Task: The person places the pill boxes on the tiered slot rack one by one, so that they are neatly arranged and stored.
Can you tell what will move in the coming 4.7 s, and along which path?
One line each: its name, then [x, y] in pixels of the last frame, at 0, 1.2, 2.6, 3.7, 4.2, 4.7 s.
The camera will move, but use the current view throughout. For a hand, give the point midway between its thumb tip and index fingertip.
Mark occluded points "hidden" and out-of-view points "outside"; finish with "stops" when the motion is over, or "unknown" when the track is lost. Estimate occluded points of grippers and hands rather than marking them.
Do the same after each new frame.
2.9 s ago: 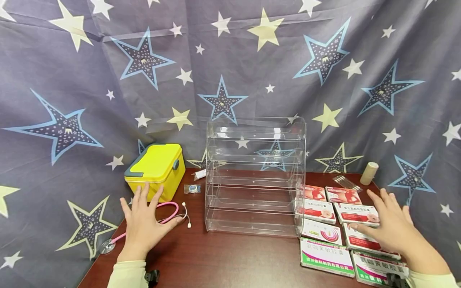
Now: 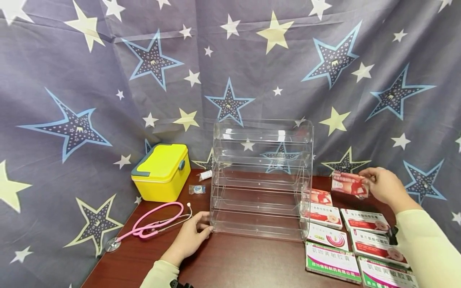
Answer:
small red pill box: [349, 185] [250, 122] [234, 128] stops
right hand: [355, 176] [259, 117] [242, 122] [325, 177] [322, 195] [321, 196]

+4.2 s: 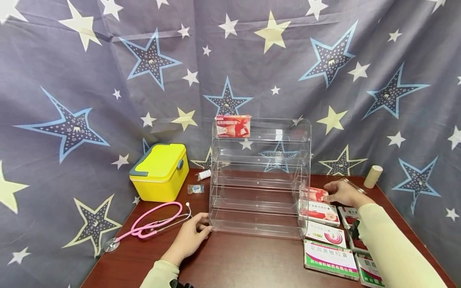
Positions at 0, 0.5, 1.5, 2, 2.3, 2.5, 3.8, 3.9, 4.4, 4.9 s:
small red pill box: [314, 194] [315, 195] [317, 193] [323, 185] [337, 150] [343, 113] [289, 123] [289, 124] [289, 127] [289, 128]
right hand: [319, 193] [319, 194] [321, 194] [330, 182] [347, 154] [352, 122] [300, 117] stops

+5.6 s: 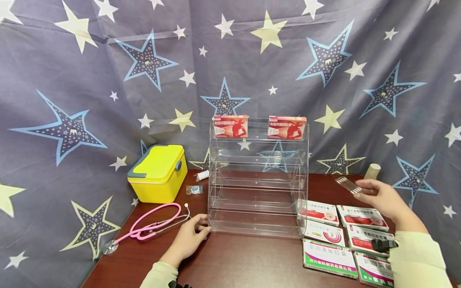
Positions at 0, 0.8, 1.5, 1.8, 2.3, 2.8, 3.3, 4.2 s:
white and red pill box: [362, 217] [360, 216] [361, 215] [362, 213] [362, 213] [367, 182] [306, 136] [236, 149]
right hand: [348, 188] [359, 211] [360, 212] [364, 210] [371, 208] [384, 182] [326, 139] [246, 143]

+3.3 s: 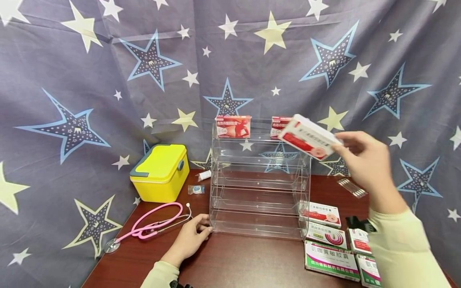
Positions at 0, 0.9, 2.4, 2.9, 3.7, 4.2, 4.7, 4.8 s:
white and red pill box: [310, 138] [238, 149] [235, 151] stops
white and red pill box: [320, 213] [320, 213] [320, 213] [320, 213] [321, 214] [322, 214] [327, 210] [328, 209]
right hand: [329, 140] [249, 143] [270, 147] [330, 176] [327, 208] [328, 212] [332, 210] [333, 210]

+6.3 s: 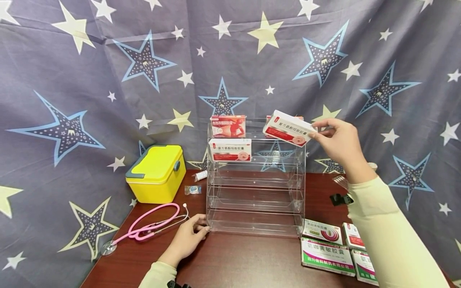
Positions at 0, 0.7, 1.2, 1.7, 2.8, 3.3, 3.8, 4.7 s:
white and red pill box: [290, 129] [279, 148] stops
white and red pill box: [354, 237] [354, 237] [354, 237] [354, 237] [354, 237] [370, 239] stops
right hand: [306, 130] [291, 141] [290, 145] [290, 144] [346, 190] [368, 227] [373, 236] [375, 236]

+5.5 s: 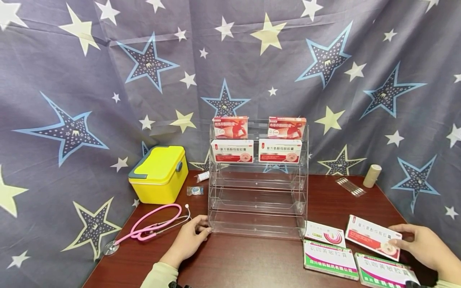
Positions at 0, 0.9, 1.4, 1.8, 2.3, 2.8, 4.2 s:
white and red pill box: [373, 237] [323, 170] [256, 166] [240, 171] [236, 174] stops
right hand: [382, 234] [337, 176] [268, 164] [250, 166] [246, 168] [244, 170] [312, 196]

